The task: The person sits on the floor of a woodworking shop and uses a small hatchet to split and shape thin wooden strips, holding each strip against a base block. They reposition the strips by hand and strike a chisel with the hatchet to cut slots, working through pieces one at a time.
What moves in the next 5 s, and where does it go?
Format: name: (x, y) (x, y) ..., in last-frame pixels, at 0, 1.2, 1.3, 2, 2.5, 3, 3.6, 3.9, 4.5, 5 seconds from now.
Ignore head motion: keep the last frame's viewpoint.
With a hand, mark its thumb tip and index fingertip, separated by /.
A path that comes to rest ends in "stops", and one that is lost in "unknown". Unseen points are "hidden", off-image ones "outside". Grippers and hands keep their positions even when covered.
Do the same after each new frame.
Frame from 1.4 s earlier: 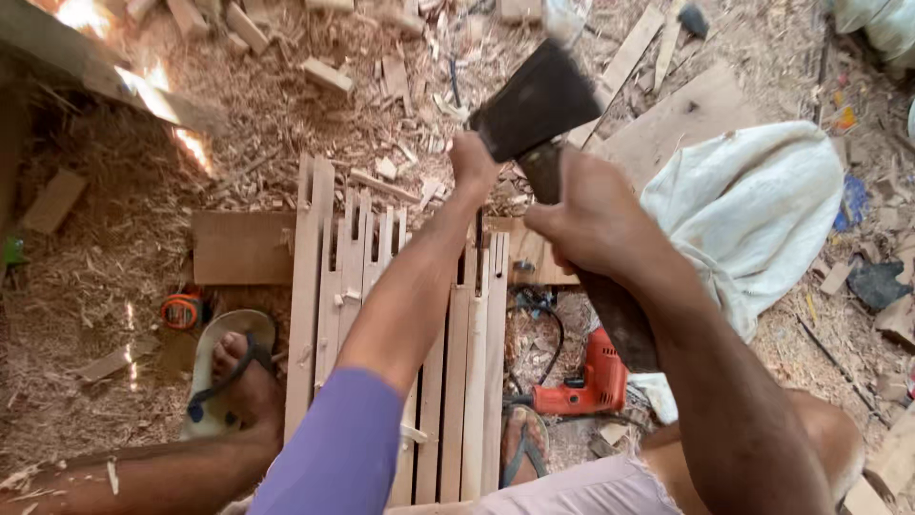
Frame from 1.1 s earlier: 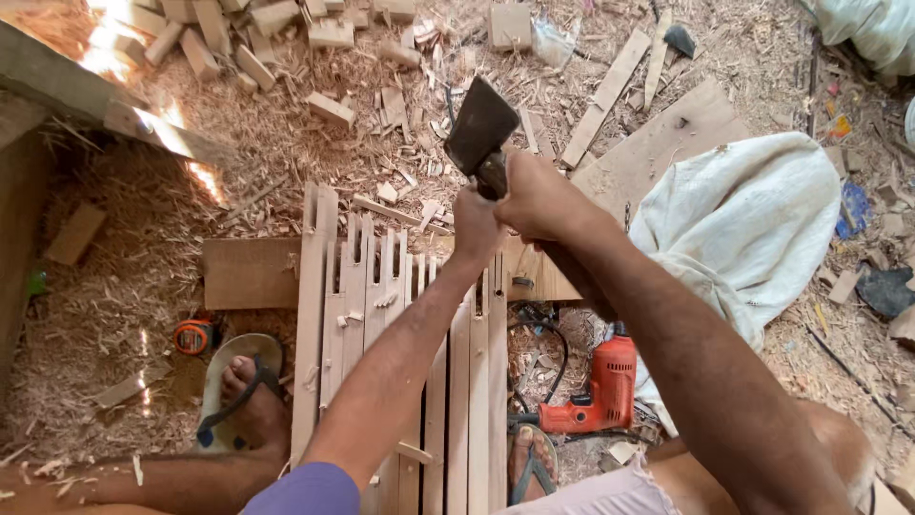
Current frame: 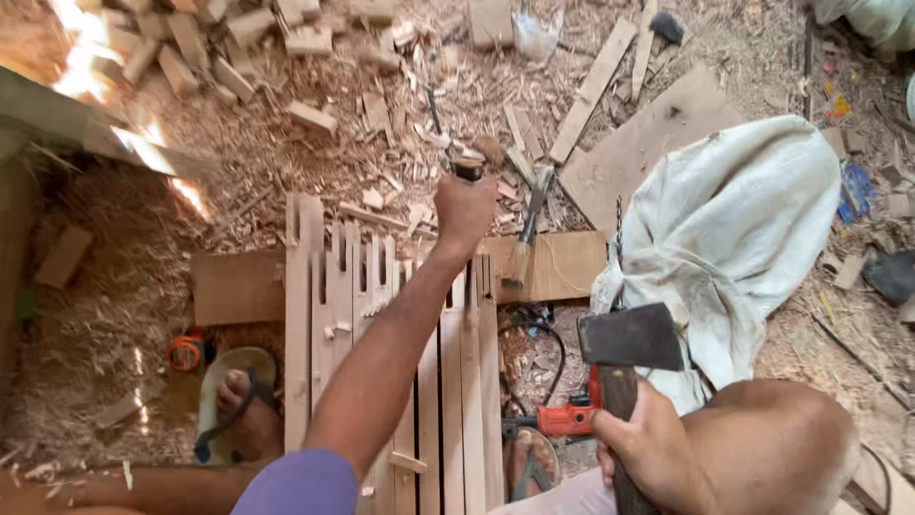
hatchet with dark wooden handle: (619, 383) (632, 406) (637, 402) (512, 236) (503, 214) (565, 253) (706, 270) (680, 273) (643, 266) (680, 256)
narrow chisel with round wooden handle: (467, 193) (455, 270) (470, 265) (466, 279) (463, 270) (472, 263) stops
left hand: (490, 176)/(491, 186) (492, 205)/(488, 228) (502, 206)/(498, 227) (510, 206)/(507, 214) (508, 203)/(504, 213) (488, 225)/(471, 215) (407, 358)/(401, 322) (447, 404)/(460, 359) (14, 144)/outside (394, 434)/(385, 407)
right hand: (591, 413)/(595, 412) (602, 434)/(609, 429) (604, 429)/(611, 423) (508, 272)/(529, 246) (525, 235)/(527, 244) (539, 300)/(554, 282) (657, 296)/(664, 311) (634, 301)/(641, 313) (592, 293)/(610, 294) (627, 278)/(640, 285)

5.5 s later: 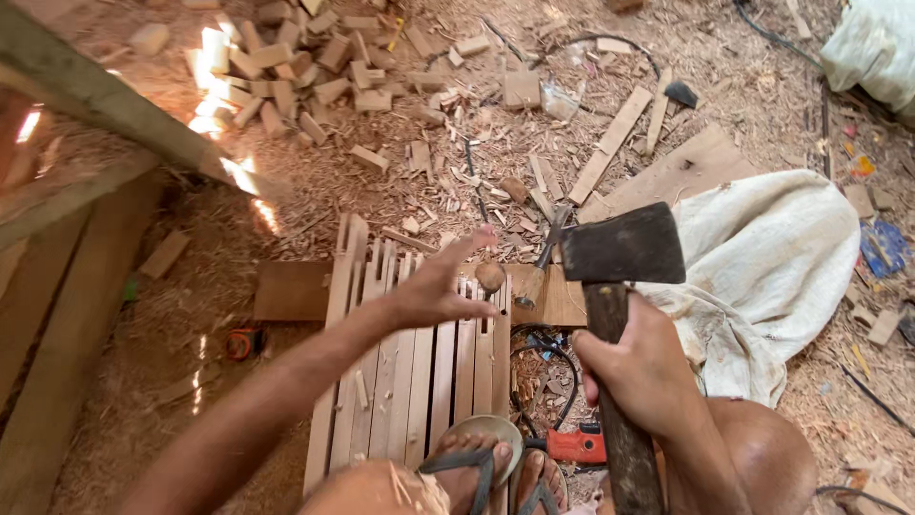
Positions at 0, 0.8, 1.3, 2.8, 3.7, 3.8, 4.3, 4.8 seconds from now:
hatchet with dark wooden handle: (608, 308) (517, 257) (511, 224) (537, 203) (513, 203) (525, 201) (543, 201) (626, 216)
narrow chisel with round wooden handle: (489, 282) (488, 263) (488, 253) (489, 252) (489, 249) (488, 246) (488, 251) (489, 243)
left hand: (484, 312)/(481, 248) (514, 255)/(513, 236) (520, 229)/(515, 220) (513, 225)/(514, 237) (515, 225)/(512, 242) (513, 224)/(511, 238) (505, 237)/(508, 240) (506, 227)/(505, 234)
right hand: (578, 331)/(587, 331) (520, 280)/(523, 247) (519, 247)/(529, 223) (531, 225)/(541, 226) (530, 230)/(534, 226) (535, 226)/(540, 217) (544, 237)/(557, 235) (620, 254)/(626, 250)

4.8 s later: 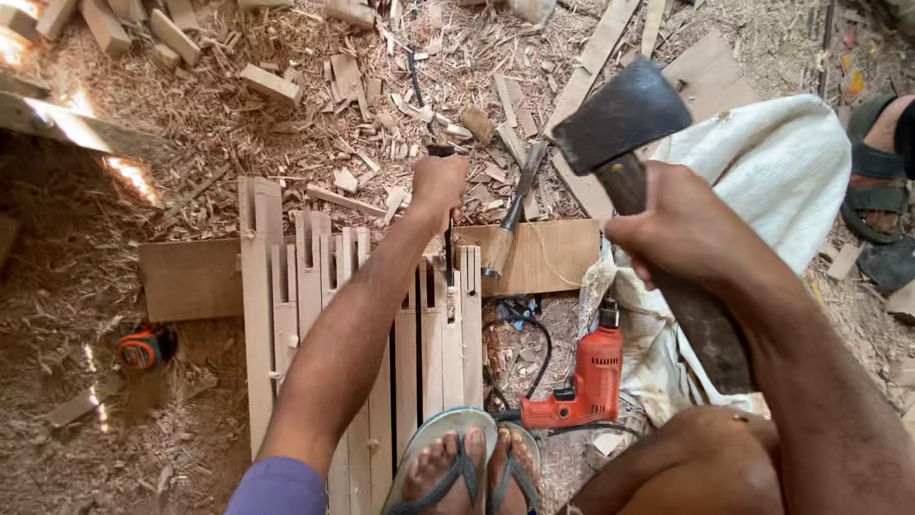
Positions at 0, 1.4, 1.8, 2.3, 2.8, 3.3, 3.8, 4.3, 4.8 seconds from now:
hatchet with dark wooden handle: (626, 185) (655, 247) (709, 330) (853, 416) (650, 355) (496, 300) (552, 259) (589, 249) (587, 259)
narrow chisel with round wooden handle: (446, 203) (422, 301) (464, 341) (463, 319) (464, 310) (456, 336) (456, 336) (456, 336) (461, 288)
left hand: (464, 173)/(463, 182) (462, 246)/(454, 276) (496, 283)/(490, 306) (508, 274)/(492, 294) (508, 274)/(486, 278) (440, 307)/(438, 261) (68, 348)/(54, 281) (386, 311)/(405, 226) (480, 240)/(476, 265)
right hand: (615, 235)/(622, 230) (630, 287)/(652, 269) (604, 354)/(631, 295) (679, 404)/(696, 387) (596, 394)/(605, 366) (501, 350)/(516, 313) (534, 301)/(554, 290) (553, 285)/(571, 282) (547, 292)/(562, 295)

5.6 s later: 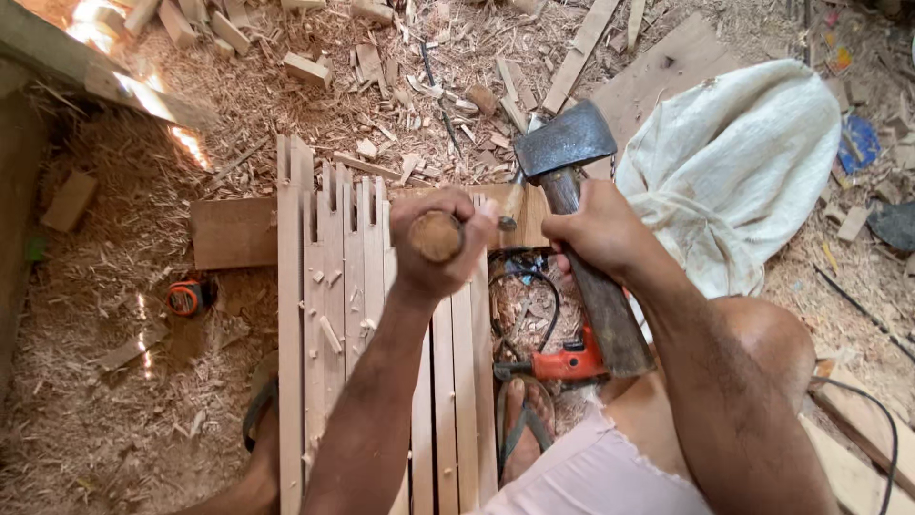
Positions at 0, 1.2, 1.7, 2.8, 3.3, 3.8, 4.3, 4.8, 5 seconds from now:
hatchet with dark wooden handle: (563, 193) (615, 147) (523, 157) (497, 57) (491, 48) (487, 41) (489, 62) (486, 78) (490, 52)
narrow chisel with round wooden handle: (439, 242) (462, 196) (447, 172) (451, 145) (446, 142) (452, 150) (452, 149) (448, 155) (454, 158)
left hand: (487, 196)/(478, 217) (499, 175)/(491, 194) (497, 123)/(492, 122) (470, 104)/(472, 115) (471, 110)/(475, 125) (469, 108)/(477, 125) (471, 123)/(470, 131) (475, 120)/(473, 140) (477, 138)/(477, 152)
right hand: (544, 226)/(557, 231) (570, 178)/(594, 163) (512, 205)/(537, 164) (484, 103)/(501, 81) (477, 95)/(494, 80) (468, 88)/(494, 58) (481, 101)/(503, 84) (485, 123)/(499, 103) (477, 111)/(487, 91)

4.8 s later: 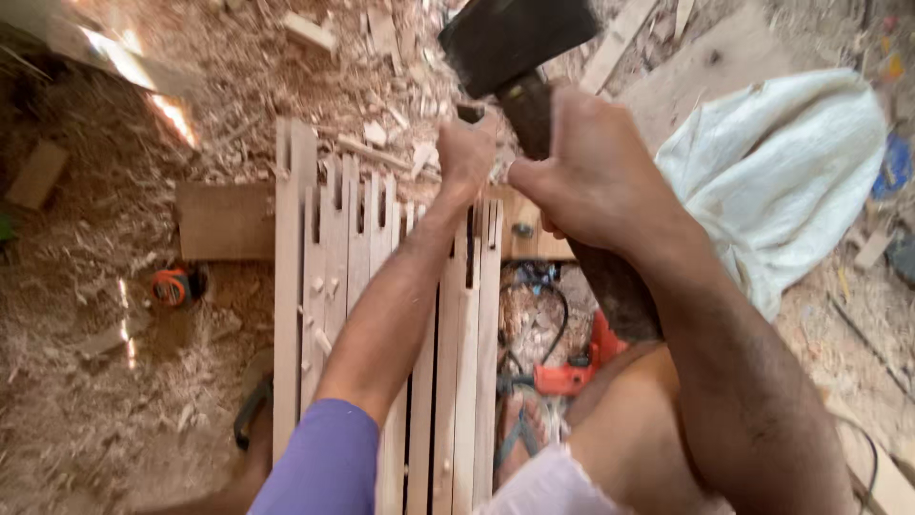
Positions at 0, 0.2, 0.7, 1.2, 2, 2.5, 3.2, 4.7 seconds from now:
hatchet with dark wooden handle: (529, 117) (535, 85) (571, 137) (561, 155) (721, 292) outside (619, 302) (642, 451)
narrow chisel with round wooden handle: (469, 175) (474, 178) (469, 186) (434, 225) (482, 234) (488, 236) (477, 336) (487, 320)
left hand: (497, 128)/(493, 150) (498, 148)/(496, 164) (488, 143)/(489, 160) (460, 164)/(459, 192) (519, 212)/(517, 226) (536, 247)/(509, 250) (510, 320)/(499, 322) (524, 318)/(498, 324)
right hand: (523, 169)/(538, 145) (513, 150)/(525, 126) (553, 181)/(573, 169) (553, 207)/(578, 189) (592, 300)/(603, 313) (762, 383)/(760, 378) (585, 321)/(608, 286) (546, 372)/(560, 360)

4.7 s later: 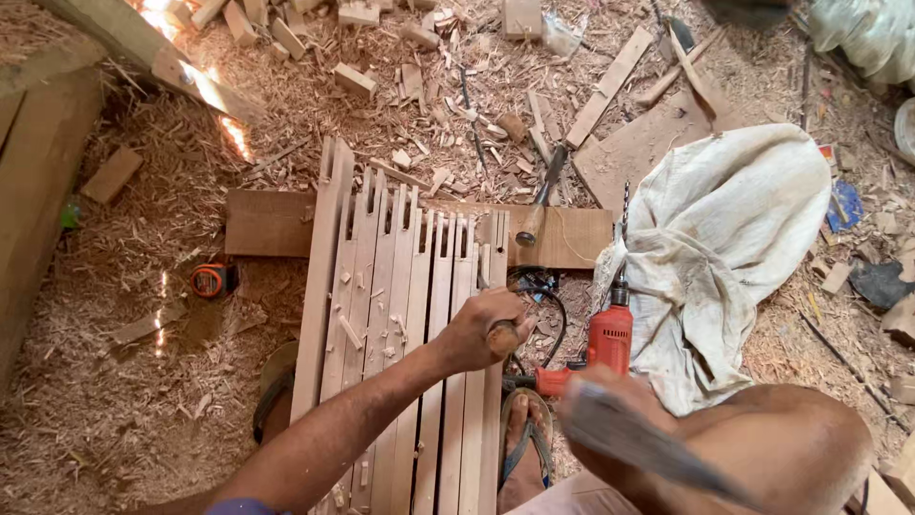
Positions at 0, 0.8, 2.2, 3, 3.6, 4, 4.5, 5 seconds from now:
hatchet with dark wooden handle: (643, 443) (581, 335) (610, 337) (585, 328) (525, 346) (575, 338) (576, 318) (580, 307)
narrow chisel with round wooden handle: (496, 328) (488, 333) (491, 344) (484, 332) (482, 291) (480, 344) (476, 321) (474, 270)
left hand: (531, 326)/(507, 332) (520, 339)/(498, 340) (505, 368)/(499, 366) (516, 325)/(510, 331) (521, 290)/(506, 293) (513, 362)/(500, 367) (499, 357)/(499, 351) (492, 289)/(491, 294)
right hand: (552, 372)/(564, 362) (553, 353)/(575, 359) (582, 342)/(599, 334) (564, 346)/(583, 341) (531, 366)/(551, 359) (556, 356)/(576, 337) (559, 340)/(575, 318) (557, 329)/(576, 320)

